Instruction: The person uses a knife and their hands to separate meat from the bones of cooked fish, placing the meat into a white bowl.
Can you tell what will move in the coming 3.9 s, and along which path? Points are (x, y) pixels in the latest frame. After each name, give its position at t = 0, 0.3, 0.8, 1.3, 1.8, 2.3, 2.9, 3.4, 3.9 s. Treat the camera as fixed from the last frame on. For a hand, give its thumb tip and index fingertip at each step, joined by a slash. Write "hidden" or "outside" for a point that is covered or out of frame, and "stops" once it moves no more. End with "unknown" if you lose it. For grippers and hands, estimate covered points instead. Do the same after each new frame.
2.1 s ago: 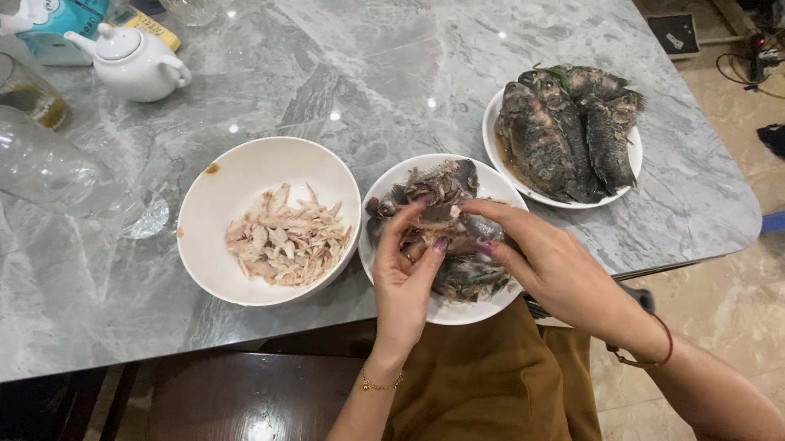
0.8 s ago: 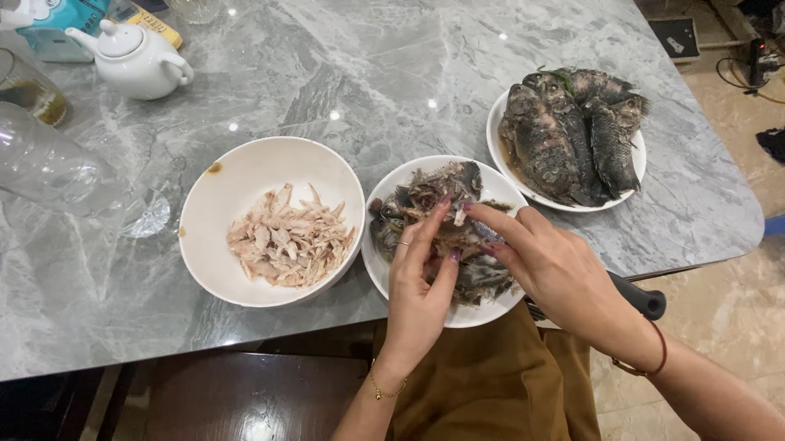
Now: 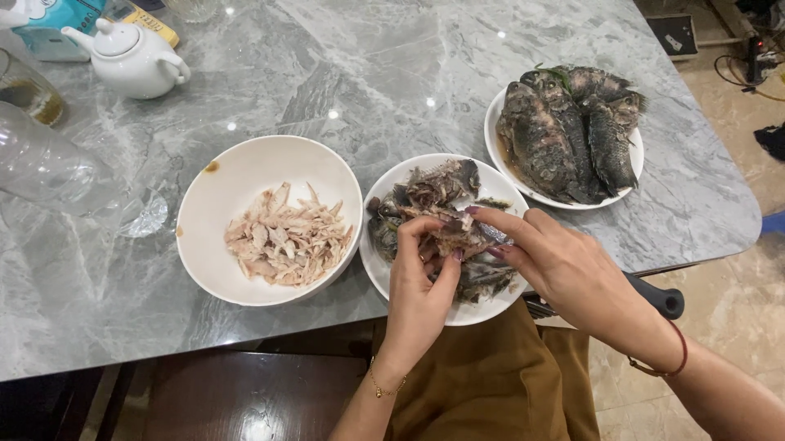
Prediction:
black-handled knife: (577, 262) (570, 277) (575, 279) (576, 281) (549, 241) (426, 189) (569, 282) (553, 289) (546, 286)
partly deboned gray fish piece: (456, 234) (457, 232) (463, 235) (459, 233) (454, 233) (435, 251) (453, 228) stops
small white fish morsel: (467, 220) (476, 207) (477, 211) (482, 212) (459, 204) hidden hidden hidden hidden
left hand: (455, 255)/(441, 222) (453, 255)/(424, 201) (460, 260)/(458, 211) (457, 255)/(442, 221) (455, 254)/(427, 200) (451, 251)/(423, 214) (448, 246)/(405, 192) (451, 251)/(410, 195) (453, 256)/(413, 197)
right hand: (503, 256)/(482, 208) (517, 235)/(488, 210) (512, 242)/(481, 219) (517, 240)/(488, 219) (488, 242)/(466, 194) (312, 225)/(286, 180) (515, 264)/(490, 222) (500, 268)/(475, 229) (498, 263)/(475, 228)

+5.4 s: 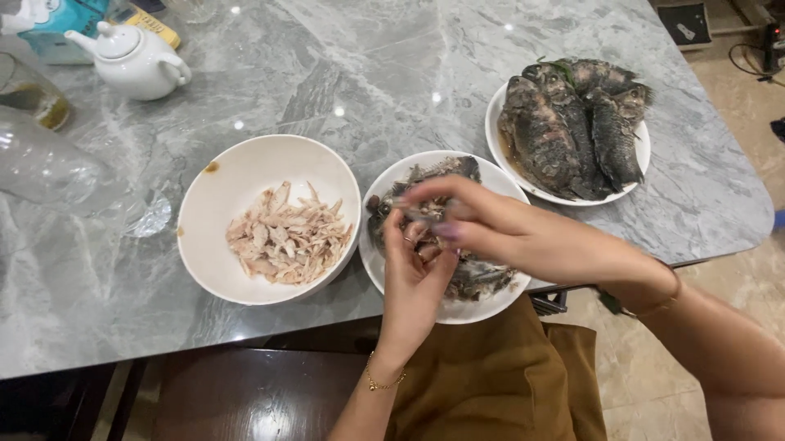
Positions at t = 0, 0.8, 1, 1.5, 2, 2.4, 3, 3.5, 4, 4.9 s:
black-handled knife: (515, 255) (566, 252) (588, 269) (576, 265) (568, 287) (537, 296) (530, 298) (530, 302) (527, 306) (523, 313)
partly deboned gray fish piece: (432, 236) (450, 228) (459, 226) (460, 225) (451, 222) (445, 221) (440, 221) stops
right hand: (446, 228)/(409, 196) (502, 221)/(472, 181) (517, 233)/(477, 199) (516, 226)/(479, 216) (510, 260)/(488, 210) (493, 271)/(483, 225) (492, 263)/(477, 223) (494, 256)/(477, 222) (503, 249)/(479, 223) (501, 249)/(475, 220)

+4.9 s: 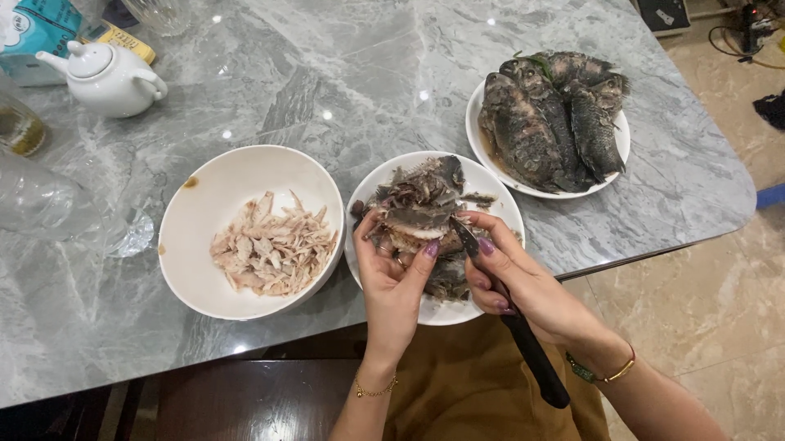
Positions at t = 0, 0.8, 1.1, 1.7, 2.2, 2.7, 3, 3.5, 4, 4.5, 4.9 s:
black-handled knife: (509, 311) (533, 307) (555, 308) (552, 272) (551, 272) (561, 294) (534, 294) (539, 299) (532, 303) stops
left hand: (429, 249)/(384, 206) (416, 242)/(369, 206) (435, 241)/(382, 186) (443, 233)/(431, 221) (455, 238)/(453, 231) (451, 242)/(450, 231) (456, 246)/(457, 235) (451, 245)/(449, 233) (457, 250)/(458, 241) stops
right hand: (484, 249)/(458, 221) (520, 234)/(489, 212) (546, 232)/(511, 209) (492, 269)/(486, 223) (481, 274)/(495, 224) (513, 280)/(500, 217) (495, 277)/(477, 223) (510, 258)/(492, 217) (507, 261)/(480, 229) (501, 268)/(475, 237) (510, 255)/(481, 229)

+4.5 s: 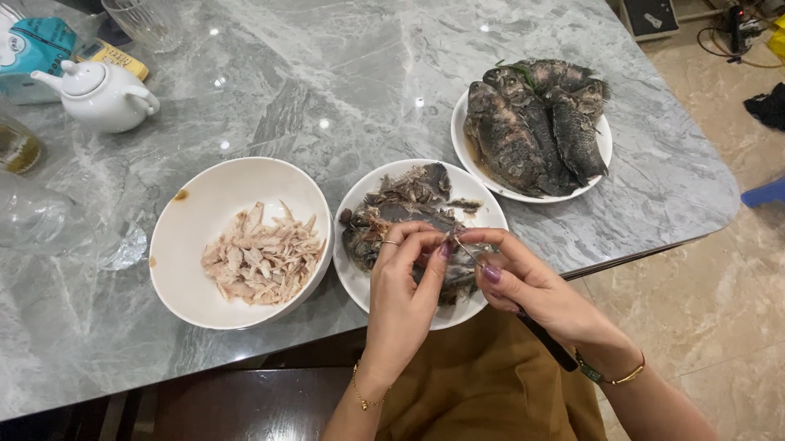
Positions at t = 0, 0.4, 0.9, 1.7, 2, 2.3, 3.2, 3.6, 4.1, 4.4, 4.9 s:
black-handled knife: (515, 306) (516, 304) (517, 306) (521, 302) (524, 301) (544, 301) (531, 305) (528, 307) (505, 314) (492, 317) (490, 314)
right hand: (486, 270)/(461, 240) (494, 257)/(467, 232) (495, 260)/(467, 235) (502, 254)/(471, 234) (505, 253)/(474, 231) (505, 267)/(486, 220) (490, 280)/(465, 236) (491, 268)/(462, 229) (478, 292)/(461, 239) (468, 288)/(455, 237) (463, 282)/(447, 241)

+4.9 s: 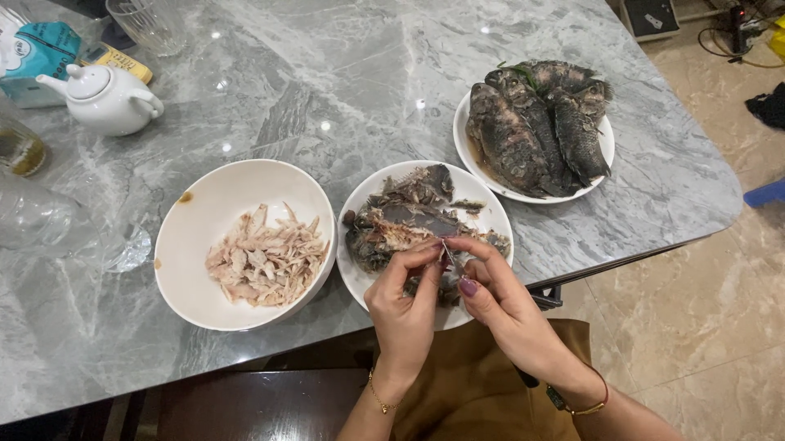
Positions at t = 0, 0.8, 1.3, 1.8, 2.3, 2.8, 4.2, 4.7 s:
black-handled knife: (491, 316) (522, 319) (540, 307) (557, 301) (539, 241) (534, 230) (545, 263) (569, 331)
thin strip of fish meat: (443, 246) (373, 244) hidden hidden hidden hidden hidden hidden
left hand: (436, 261)/(434, 250) (367, 257)/(364, 240) (296, 253)/(271, 233) (372, 256)/(357, 236) (387, 264)/(375, 241) (389, 266)/(376, 244) (416, 261)/(411, 237) (421, 241)/(413, 215)
right hand: (464, 284)/(448, 243) (501, 263)/(468, 237) (504, 248)/(471, 228) (504, 241)/(471, 219) (455, 202)/(457, 186) (445, 201)/(453, 190) (496, 202)/(483, 224) (522, 305)/(494, 289)

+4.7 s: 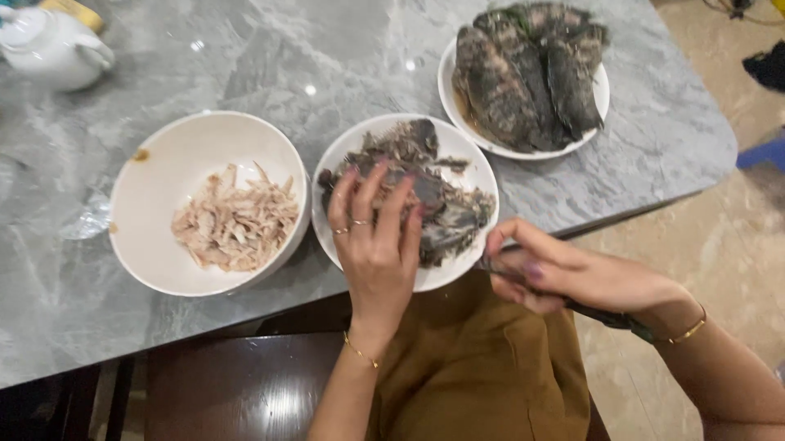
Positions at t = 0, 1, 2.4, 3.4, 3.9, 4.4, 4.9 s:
black-handled knife: (567, 300) (487, 301) (544, 215) (557, 290) (532, 275) (534, 278) (510, 282)
partly deboned gray fish piece: (402, 189) (402, 189) (402, 189) (428, 170) (444, 176) (443, 183) (387, 204)
left hand: (417, 208)/(408, 180) (416, 204)/(410, 183) (409, 199)/(413, 164) (405, 174)/(403, 164) (439, 194)/(435, 166) (435, 195)/(427, 171) (374, 232)/(368, 204)
right hand: (519, 274)/(491, 259) (457, 304)/(451, 282) (483, 178)/(473, 136) (496, 251)/(477, 192) (480, 241)/(476, 166) (476, 250)/(476, 178) (452, 264)/(431, 189)

